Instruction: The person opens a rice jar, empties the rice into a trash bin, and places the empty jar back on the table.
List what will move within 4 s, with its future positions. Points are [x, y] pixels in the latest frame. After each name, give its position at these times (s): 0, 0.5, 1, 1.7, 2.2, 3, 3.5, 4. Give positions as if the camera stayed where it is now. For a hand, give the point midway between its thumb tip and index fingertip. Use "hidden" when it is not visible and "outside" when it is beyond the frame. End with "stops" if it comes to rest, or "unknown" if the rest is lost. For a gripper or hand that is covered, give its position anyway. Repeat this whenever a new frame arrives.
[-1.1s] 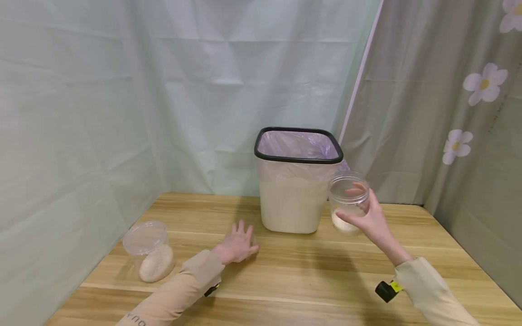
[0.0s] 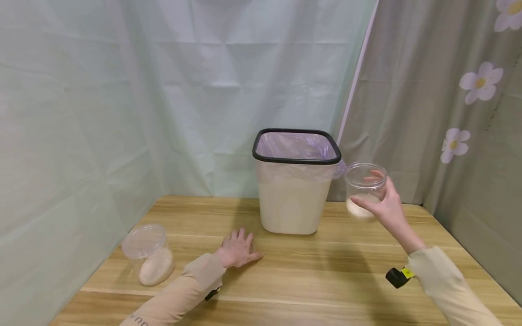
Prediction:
clear plastic rice jar: [365, 191] [369, 188] [371, 186] [374, 182] [377, 178] [374, 171] [371, 160] [368, 155]
left hand: [248, 245] [248, 232] [245, 219] [244, 189] [243, 173] [245, 145] [248, 138] [251, 138]
right hand: [355, 185] [360, 182] [361, 180] [365, 177] [367, 171] [364, 164] [362, 152] [359, 146]

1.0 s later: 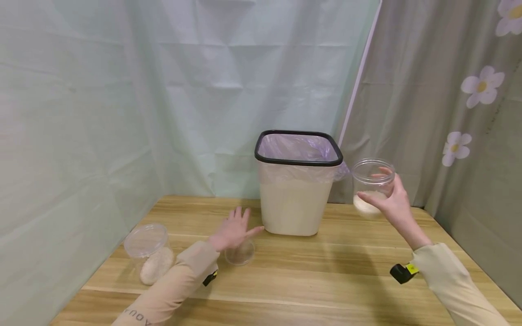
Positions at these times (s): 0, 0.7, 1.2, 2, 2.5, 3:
clear plastic rice jar: [372, 187] [376, 184] [378, 180] [376, 173] [372, 162] [370, 157]
left hand: [247, 219] [246, 189] [245, 174] [247, 146] [250, 139] [253, 139]
right hand: [362, 182] [366, 179] [368, 173] [365, 166] [363, 154] [360, 149]

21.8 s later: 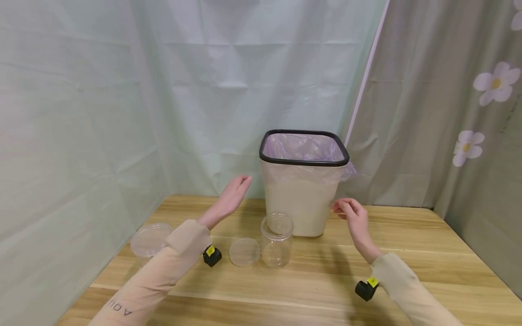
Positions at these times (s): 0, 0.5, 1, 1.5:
left hand: [241, 178] [231, 192] [212, 202] [186, 207]
right hand: [331, 202] [349, 183] [352, 159] [337, 149]

